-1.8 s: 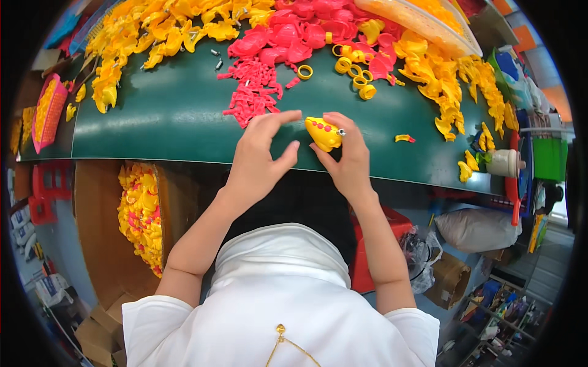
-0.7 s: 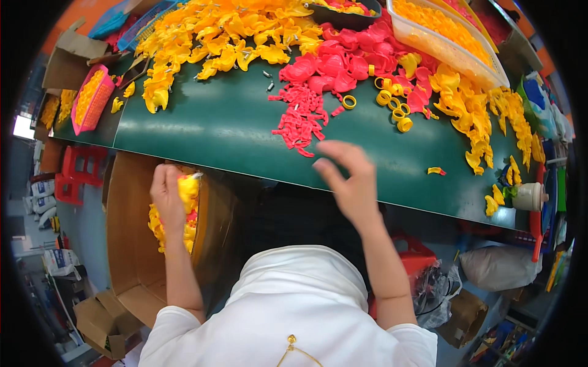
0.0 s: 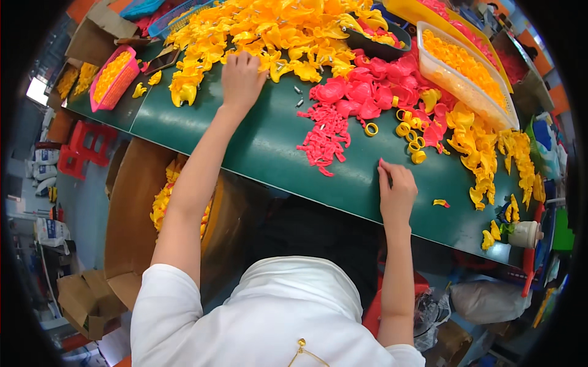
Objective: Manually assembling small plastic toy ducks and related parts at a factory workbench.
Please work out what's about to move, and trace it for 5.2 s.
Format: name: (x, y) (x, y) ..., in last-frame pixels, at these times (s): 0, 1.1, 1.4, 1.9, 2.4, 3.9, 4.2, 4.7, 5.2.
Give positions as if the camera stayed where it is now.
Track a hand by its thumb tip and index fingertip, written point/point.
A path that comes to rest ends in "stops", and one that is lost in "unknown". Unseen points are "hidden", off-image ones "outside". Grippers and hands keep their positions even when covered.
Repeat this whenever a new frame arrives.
yellow toy half shell: hidden (361, 186) (363, 187) (358, 182) (359, 191) (353, 193) (357, 192) (359, 197) (356, 197)
small red comb piece: (381, 163) (369, 177) (373, 178) (369, 182) (369, 199) (365, 203) (367, 200) stops
left hand: (268, 72)/(257, 63) (352, 204)/(358, 197) (352, 204)/(358, 198) (353, 204)/(358, 198) (349, 204)/(356, 199) (347, 207)/(355, 200) (349, 206)/(355, 198) (352, 212)/(358, 202) (353, 213)/(356, 200)
right hand: (383, 168)/(385, 163) (375, 184)/(378, 179) (378, 187)/(381, 182) (377, 189)/(378, 185) (385, 111)/(379, 102) (365, 186)/(366, 175) (371, 187)/(368, 171) (358, 151)/(351, 140) (367, 155)/(366, 148)

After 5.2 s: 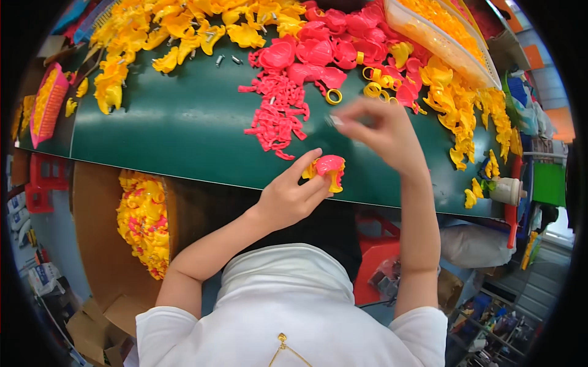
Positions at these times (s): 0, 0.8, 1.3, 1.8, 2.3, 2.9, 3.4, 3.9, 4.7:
yellow toy half shell: (325, 175) (325, 177) (327, 174) (327, 176) (329, 175) (335, 158) (353, 178) (353, 186) (342, 188)
small red comb piece: (340, 177) (340, 181) (341, 176) hidden hidden hidden (360, 174) (361, 177) (344, 181)
red toy belly piece: (330, 164) (328, 167) (331, 164) (322, 166) (328, 163) (318, 152) (352, 198) hidden hidden
small metal spring: (335, 120) (348, 174) (347, 162) (339, 159) (345, 161) (334, 129) (344, 190) (351, 197) (368, 192)
yellow toy half shell: hidden hidden hidden (443, 108) (422, 128) (383, 172) (371, 186) (370, 190) (351, 179)
left hand: (325, 192)/(326, 179) (324, 195)/(330, 178) (328, 190)/(329, 177) (325, 194)/(334, 187) (330, 175)/(329, 145) (308, 137)/(338, 146) (354, 211)/(354, 148) (348, 215)/(359, 162) (359, 199)/(357, 180)
right hand: (334, 127)/(331, 119) (352, 180)/(353, 174) (351, 165)/(350, 161) (439, 117)/(444, 111) (424, 138)/(427, 118) (371, 184)/(391, 156) (361, 204)/(376, 167) (354, 208)/(372, 169) (351, 199)/(360, 188)

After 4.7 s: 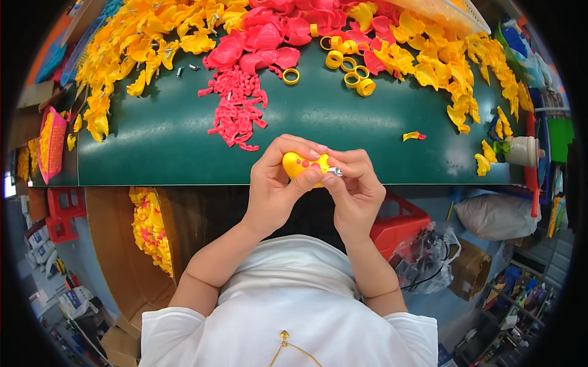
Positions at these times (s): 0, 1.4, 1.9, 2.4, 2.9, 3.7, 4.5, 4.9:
yellow toy half shell: (303, 171) (339, 135) (315, 140) (131, 211) hidden hidden hidden hidden
small red comb piece: (304, 163) hidden (314, 128) hidden hidden hidden hidden hidden
small metal spring: (334, 171) (369, 131) (335, 133) hidden hidden hidden hidden hidden
yellow toy half shell: (312, 160) (340, 125) (320, 128) (131, 206) hidden hidden hidden hidden
yellow plastic ring: (290, 76) (316, 142) (315, 154) hidden hidden hidden hidden hidden
yellow toy half shell: hidden hidden hidden hidden hidden (306, 142) (311, 153) (313, 149)
small red comb piece: hidden hidden hidden hidden (292, 103) (338, 127) (331, 155) (324, 152)
left hand: (323, 180)/(316, 159) (311, 154)/(311, 118) (295, 156)/(284, 116) (138, 207)/(129, 202) (161, 76)/(152, 73) (301, 178)/(302, 155) (304, 176)/(306, 163) (313, 173)/(315, 157)
right hand: (319, 182)/(326, 167) (328, 155)/(343, 115) (315, 153)/(321, 120) (276, 98)/(279, 85) (295, 98)/(296, 93) (341, 131)/(335, 113) (333, 163)/(337, 160) (325, 162)/(328, 157)

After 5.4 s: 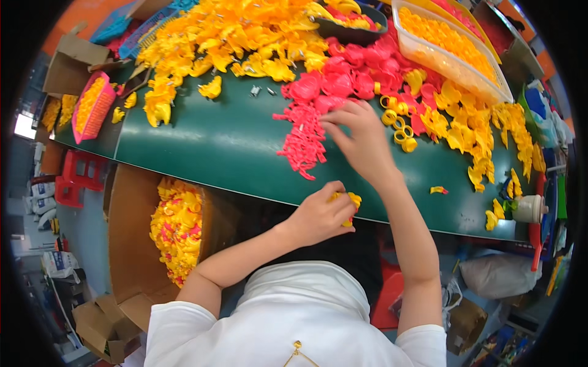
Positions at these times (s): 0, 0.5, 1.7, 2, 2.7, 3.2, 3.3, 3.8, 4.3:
yellow toy half shell: (347, 205) (342, 194) (339, 198) (337, 195) (339, 186) (341, 186) (340, 186) (335, 182) (336, 184)
small red comb piece: (356, 201) (345, 210) (342, 213) (340, 210) (343, 202) stops
small metal spring: (271, 91) hidden (354, 207) (357, 203) (353, 204) (358, 200) (358, 200) hidden hidden
red toy belly piece: (352, 107) (352, 107) (352, 107) (352, 107) (368, 127) (374, 177) (366, 181) (343, 179) (344, 178)
left hand: (347, 229)/(350, 208) (341, 224)/(344, 203) (341, 227)/(341, 203) (341, 225)/(339, 202) (329, 204)/(338, 194) stops
right hand: (327, 126)/(325, 121) (317, 114)/(318, 112) (353, 206)/(362, 204) (357, 173)/(360, 166) (363, 136)/(367, 121) (376, 178)/(375, 170) (371, 180)/(372, 172) (349, 181)/(354, 178) (348, 181)/(352, 176)

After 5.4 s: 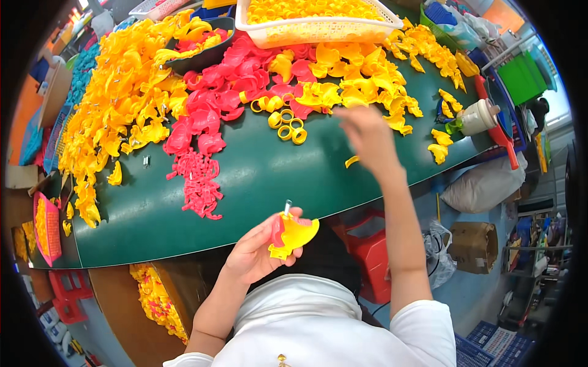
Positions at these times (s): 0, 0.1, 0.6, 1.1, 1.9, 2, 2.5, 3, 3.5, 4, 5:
yellow toy half shell: (294, 236) (295, 223) (265, 209) (263, 218) (265, 216) (265, 215) (269, 217) (335, 170) (299, 189) (268, 202) hidden
small red comb piece: hidden hidden hidden (268, 211) (262, 209) (263, 211) (264, 213) (264, 206) (264, 200) (263, 195) hidden
small metal spring: (288, 207) (281, 197) (246, 204) (263, 227) (282, 211) (283, 215) (284, 206) (304, 193) (322, 180) (283, 192) hidden
red toy belly piece: (277, 230) (276, 220) (261, 223) (269, 234) hidden hidden hidden hidden hidden hidden hidden
yellow toy half shell: (356, 95) (362, 92) (295, 184) (276, 214) (263, 205) (263, 206) (266, 207) (337, 163) (294, 182) (260, 194) hidden
yellow plastic ring: (286, 132) (286, 132) (286, 132) (286, 132) (286, 132) (286, 132) (286, 132) (295, 124) (272, 199) hidden hidden
left hand: (264, 218)/(297, 213) (262, 211)/(290, 200) (249, 222)/(262, 186) (273, 238)/(259, 188) (264, 217)/(250, 189) (268, 217)/(257, 191) (280, 218)/(270, 204) (290, 143)/(288, 123) (275, 209)/(270, 191) (266, 214)/(255, 179) (119, 219)/(112, 219)
right hand: (345, 128)/(338, 116) (364, 106)/(356, 96) (289, 195)/(281, 171) (284, 221)/(276, 197) (280, 224)/(276, 202) (279, 226)/(276, 206) (274, 236)/(278, 199) (345, 178)/(338, 154) (291, 208)/(300, 172) (270, 212)/(264, 185) (227, 163)/(224, 159)

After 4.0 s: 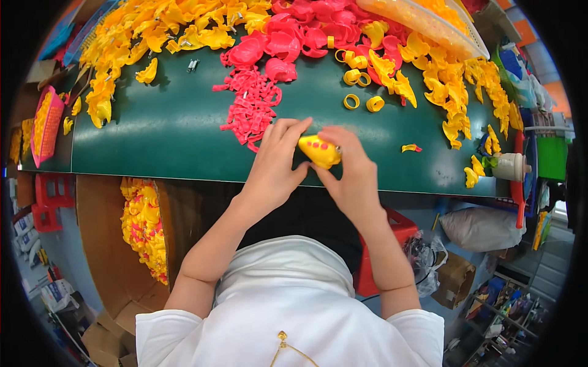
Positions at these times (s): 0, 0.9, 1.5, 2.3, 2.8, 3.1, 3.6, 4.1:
yellow toy half shell with spring: (147, 72) (147, 72) (249, 115) (311, 148) (317, 157) (315, 155) (306, 156) (303, 153)
small red comb piece: hidden (277, 98) (288, 100) (330, 121) (340, 144) (325, 152) (319, 163) (313, 166)
left hand: (307, 166)/(312, 125) (130, 127)/(121, 125) (240, 137)/(235, 124) (295, 173)/(303, 160) (303, 174)/(308, 163) (304, 176)/(311, 163) (295, 176)/(300, 166) (296, 173)/(304, 163)
right hand: (314, 165)/(323, 134) (286, 98)/(283, 93) (294, 105)/(296, 98) (327, 131)/(321, 115) (343, 153)/(346, 147) (328, 161)/(331, 154) (386, 76)/(384, 70) (370, 40)/(368, 35)

